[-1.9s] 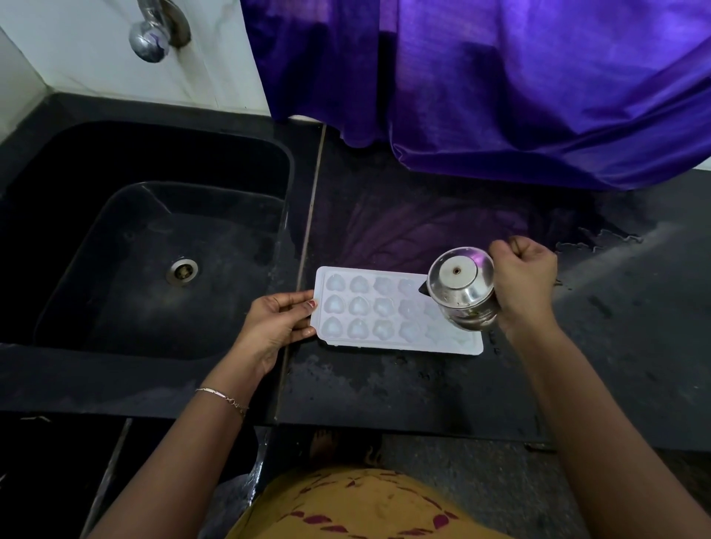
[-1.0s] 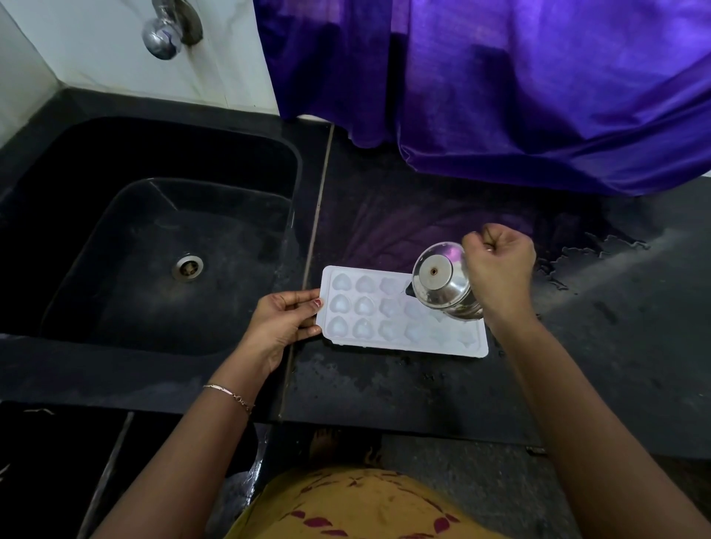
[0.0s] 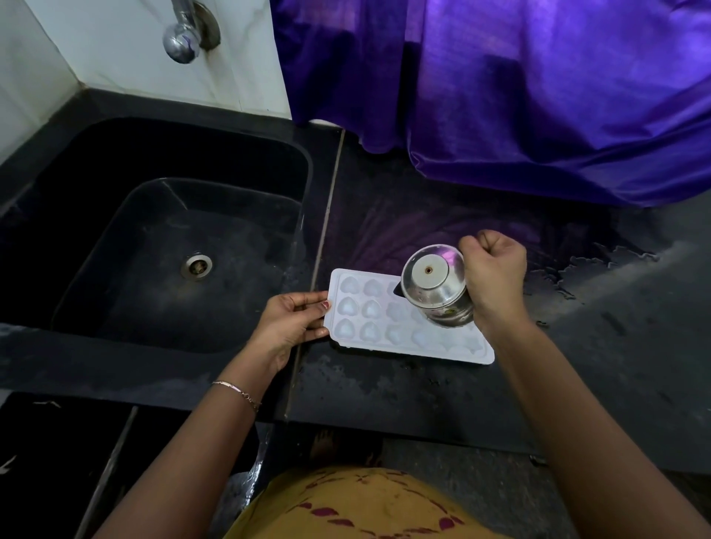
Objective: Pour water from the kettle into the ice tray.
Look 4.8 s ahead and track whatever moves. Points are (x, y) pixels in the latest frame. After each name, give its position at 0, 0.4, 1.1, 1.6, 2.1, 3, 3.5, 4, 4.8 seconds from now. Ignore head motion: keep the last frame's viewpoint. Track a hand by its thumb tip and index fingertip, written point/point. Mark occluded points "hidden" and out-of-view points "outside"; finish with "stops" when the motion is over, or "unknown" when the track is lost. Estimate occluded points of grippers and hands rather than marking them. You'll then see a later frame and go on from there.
small steel kettle: (438, 284) (421, 282) (420, 279) (403, 276) (387, 275) (402, 275) (510, 312) (534, 344) (531, 342)
right hand: (465, 246)/(484, 259) (443, 240)/(462, 257) (442, 238)/(459, 256) (427, 237)/(446, 251) (406, 232)/(422, 251) (428, 237)/(443, 249) (547, 285)/(568, 299) (575, 321)/(592, 338) (567, 314)/(584, 337)

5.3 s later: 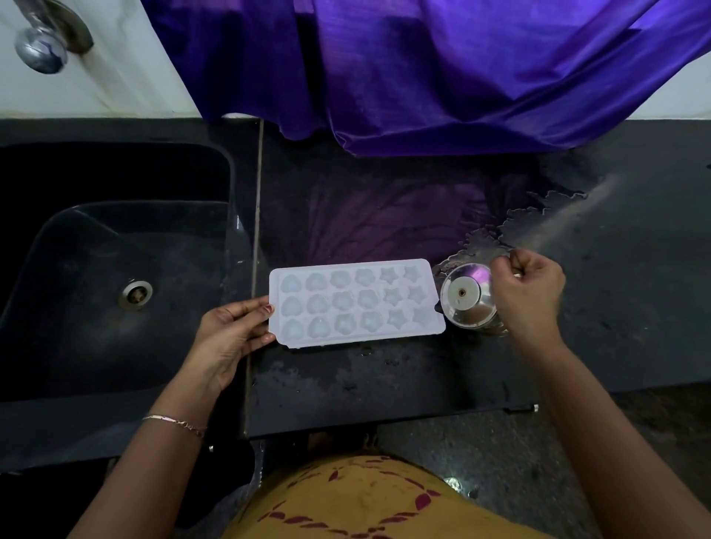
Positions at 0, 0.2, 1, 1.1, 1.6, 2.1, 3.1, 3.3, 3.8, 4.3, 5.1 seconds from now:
small steel kettle: (471, 299) (471, 298) (454, 297) (451, 298) (445, 299) (446, 296) (418, 293) (417, 293) (417, 292) (409, 290) (376, 291)
right hand: (500, 261)/(512, 285) (501, 260)/(510, 285) (483, 261)/(499, 280) (479, 260)/(495, 281) (471, 259)/(485, 283) (476, 257)/(488, 280) (440, 250)/(461, 273) (439, 248)/(459, 272) (439, 246)/(457, 271) (433, 248)/(445, 262) (392, 249)/(414, 265)

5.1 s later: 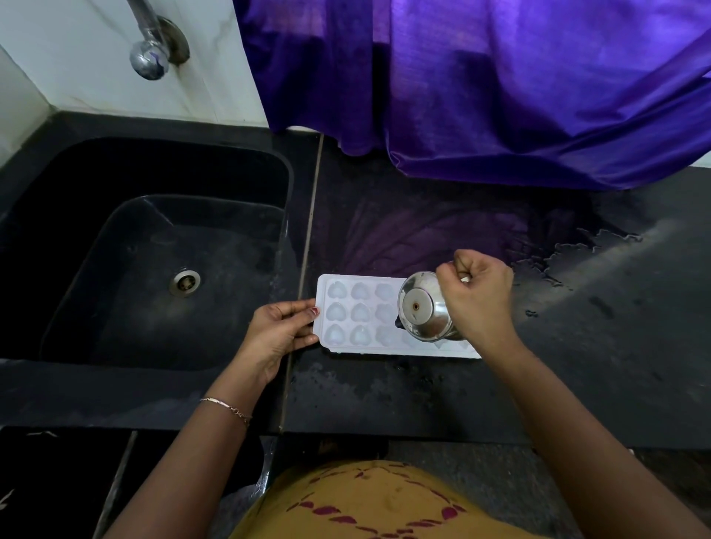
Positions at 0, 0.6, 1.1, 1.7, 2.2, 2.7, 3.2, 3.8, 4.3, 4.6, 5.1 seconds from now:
small steel kettle: (427, 307) (428, 303) (420, 300) (399, 302) (401, 301) (398, 297) (369, 298) (370, 296) (395, 291) (446, 279) (511, 262)
right hand: (447, 268)/(470, 286) (450, 263)/(471, 281) (442, 258)/(463, 278) (418, 258)/(438, 277) (421, 255)/(441, 275) (420, 252)/(445, 269) (384, 249)/(406, 269) (383, 247)/(406, 266) (422, 249)/(438, 263) (486, 230)/(491, 251) (569, 242)/(567, 257)

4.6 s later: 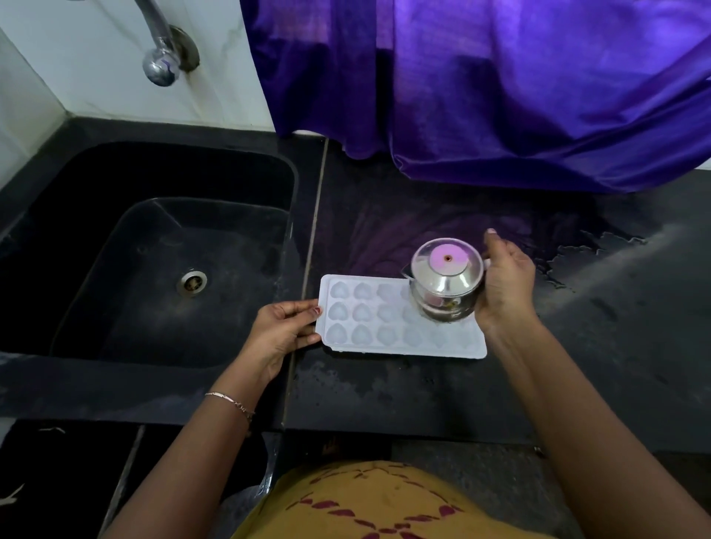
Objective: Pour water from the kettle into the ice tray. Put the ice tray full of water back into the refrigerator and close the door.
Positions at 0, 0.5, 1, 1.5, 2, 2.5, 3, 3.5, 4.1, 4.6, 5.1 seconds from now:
small steel kettle: (447, 279) (512, 263) (505, 255) (504, 253) (504, 253) (504, 253) (504, 253) hidden hidden hidden hidden
white ice tray: (401, 316) (402, 316) (402, 316) (402, 315) (399, 316) (375, 318) (242, 377) (60, 518) outside hidden hidden
left hand: (322, 309)/(323, 306) (321, 309)/(324, 304) (321, 309)/(323, 302) (321, 309)/(323, 304) (322, 308)/(324, 308) (286, 321)/(289, 316) (126, 417)/(129, 406) outside outside unknown
right hand: (486, 231)/(490, 252) (570, 243)/(568, 258) (558, 237)/(554, 246) (567, 255)/(552, 251) (478, 317)/(473, 307) (455, 309)/(451, 295) (340, 334)/(333, 319) (180, 391)/(163, 380) outside outside unknown

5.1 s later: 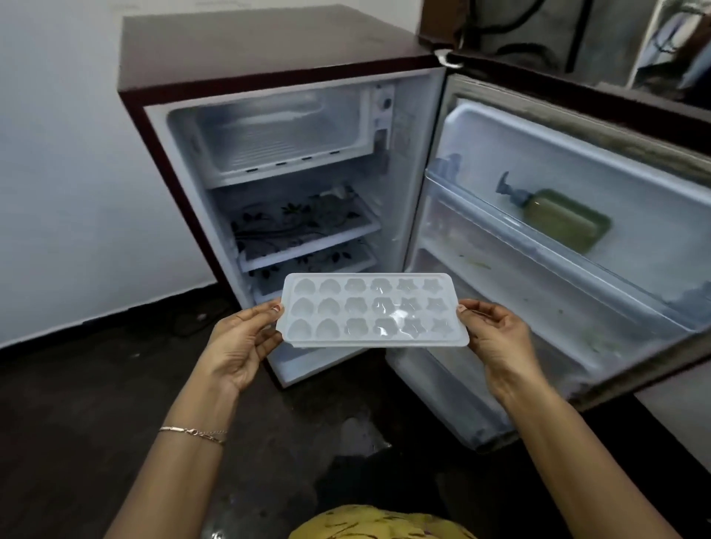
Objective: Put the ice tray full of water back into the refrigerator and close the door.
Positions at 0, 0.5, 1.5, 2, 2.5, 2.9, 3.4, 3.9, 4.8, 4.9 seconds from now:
white ice tray: (372, 309) (325, 241) (291, 145) (288, 145) (290, 145) (286, 136) stops
maroon refrigerator door: (533, 278) (533, 278) (533, 278) (533, 278) (533, 278) (533, 278) (533, 278) (569, 280) (535, 344) (522, 355)
left hand: (283, 309)/(284, 303) (244, 260)/(244, 254) (234, 172)/(240, 155) (230, 142)/(235, 135) (242, 142)/(242, 132) (259, 151)/(241, 135) (441, 185)/(427, 157) (675, 221)/(700, 164) outside/(691, 228) (671, 295)/(634, 233)
right hand: (457, 309)/(460, 305) (395, 224)/(392, 219) (346, 140)/(341, 126) (334, 121)/(332, 126) (330, 127)/(329, 124) (356, 136)/(356, 124) (492, 144)/(486, 122) outside outside outside/(704, 230)

